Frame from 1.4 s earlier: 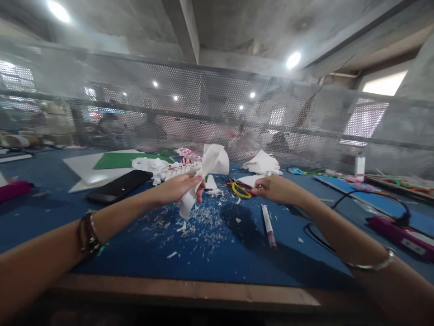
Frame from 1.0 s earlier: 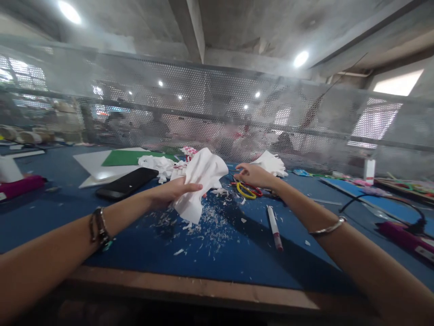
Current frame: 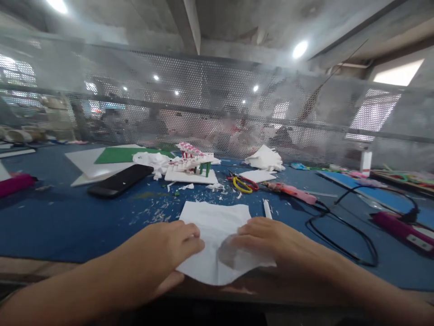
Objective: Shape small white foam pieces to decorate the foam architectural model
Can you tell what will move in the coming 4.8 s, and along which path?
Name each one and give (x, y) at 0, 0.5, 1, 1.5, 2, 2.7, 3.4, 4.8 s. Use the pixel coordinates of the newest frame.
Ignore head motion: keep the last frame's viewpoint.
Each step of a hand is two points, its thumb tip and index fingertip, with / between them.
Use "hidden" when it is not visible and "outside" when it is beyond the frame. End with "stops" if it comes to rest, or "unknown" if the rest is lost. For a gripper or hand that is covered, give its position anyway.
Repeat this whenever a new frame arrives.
white paper sheet: (217, 240) (217, 221) (214, 217) (217, 217) (216, 217) (217, 224) (221, 222) (205, 174)
left hand: (178, 267)/(201, 256) (195, 213)/(178, 226) (192, 210)/(183, 219) (201, 217)/(210, 208) (195, 222)/(212, 216) (204, 223)/(194, 239) (204, 222)/(210, 220) (203, 178)/(201, 184)
right hand: (248, 259)/(233, 254) (239, 215)/(252, 228) (236, 211)/(240, 215) (236, 212)/(239, 213) (226, 234)/(218, 225) (230, 225)/(237, 235) (232, 218)/(228, 215) (234, 189)/(235, 184)

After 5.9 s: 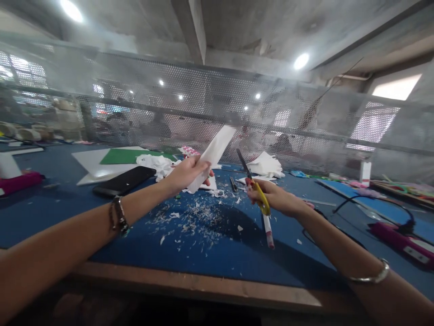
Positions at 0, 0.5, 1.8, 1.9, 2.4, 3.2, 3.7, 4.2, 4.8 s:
white paper sheet: (212, 158) (216, 155) (222, 170) (222, 170) (221, 181) (206, 185) (197, 205) (202, 204) (214, 203)
scissors with yellow and red handles: (254, 184) (240, 200) (243, 200) (243, 200) (243, 201) (249, 175) (234, 167) (232, 175) (232, 175)
white paper strip: hidden hidden hidden hidden (244, 166) (240, 195) stops
left hand: (209, 163)/(212, 166) (212, 165)/(211, 170) (221, 182)/(216, 188) (222, 181)/(216, 188) (226, 188)/(219, 197) (217, 181)/(221, 177) (213, 185)/(217, 184) (201, 188)/(215, 161) (218, 199)/(215, 161)
right hand: (245, 194)/(246, 195) (226, 216)/(229, 203) (225, 201)/(248, 212) (225, 201)/(247, 213) (226, 203)/(246, 214) (239, 177)/(251, 188) (231, 160)/(233, 158) (210, 203)/(207, 190) (223, 193)/(225, 202)

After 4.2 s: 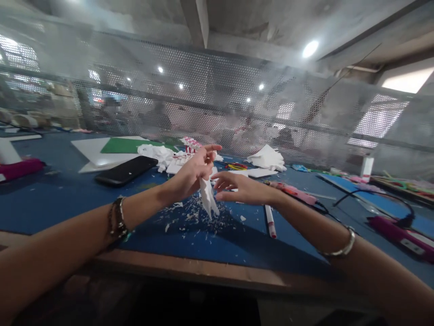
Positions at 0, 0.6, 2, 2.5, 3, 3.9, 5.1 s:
white paper sheet: (207, 194) (220, 193) (224, 232) (222, 233) (222, 232) (215, 225) (214, 226)
left hand: (207, 178)/(221, 151) (224, 189)/(221, 151) (197, 249)/(212, 241) unknown
right hand: (215, 193)/(211, 181) (229, 183)/(231, 192) (240, 212)/(245, 217) (239, 222)/(242, 224) (235, 226)/(236, 230) (235, 235)/(238, 243) (219, 257)/(218, 253)

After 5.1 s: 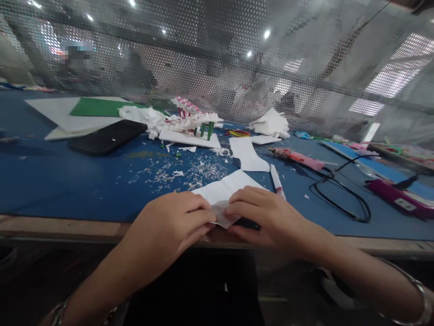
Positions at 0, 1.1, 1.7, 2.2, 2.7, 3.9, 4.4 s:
white paper sheet: (222, 196) (223, 193) (224, 192) (228, 190) (226, 197) (237, 196) (236, 194)
left hand: (210, 220)/(212, 228) (199, 208)/(207, 200) (210, 219)/(213, 216) (218, 223)/(221, 220) (215, 222)/(213, 231) (226, 224)/(226, 229) (225, 212)/(218, 221)
right hand: (230, 226)/(228, 222) (230, 216)/(225, 212) (221, 220)/(212, 213) (234, 220)/(226, 224) (234, 224)/(221, 222) (246, 223)/(238, 230) (240, 217)/(243, 227)

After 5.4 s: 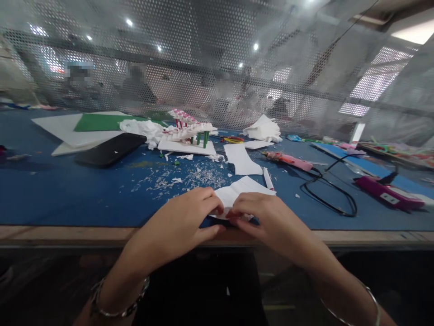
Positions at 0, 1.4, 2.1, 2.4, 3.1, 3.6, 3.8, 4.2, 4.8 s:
white paper sheet: (233, 195) (248, 199) (244, 191) (243, 189) (232, 189) (222, 158) (219, 161) (225, 161) (208, 184)
left hand: (218, 224)/(219, 220) (222, 159)/(226, 156) (237, 228)/(235, 221) (236, 227)/(235, 225) (241, 202)/(246, 188) (238, 147)/(231, 143) (233, 145)/(228, 140) (223, 175)/(222, 179) (217, 215)/(208, 219)

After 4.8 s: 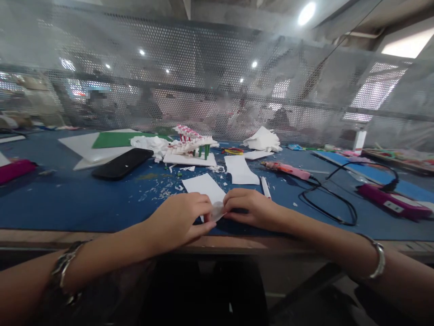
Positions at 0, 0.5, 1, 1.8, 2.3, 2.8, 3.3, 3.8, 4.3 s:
left hand: (214, 221)/(206, 225) (206, 213)/(201, 221) (212, 212)/(204, 221) (213, 221)/(208, 219) (211, 220)/(204, 222) (218, 223)/(206, 219) (211, 211)/(201, 219) (207, 211)/(208, 212) (219, 215)/(218, 216)
right hand: (225, 216)/(225, 218) (222, 208)/(227, 213) (222, 209)/(225, 214) (230, 213)/(224, 216) (225, 211)/(223, 215) (220, 210)/(223, 213) (221, 211)/(225, 211) (227, 208)/(224, 212) (229, 210)/(227, 213)

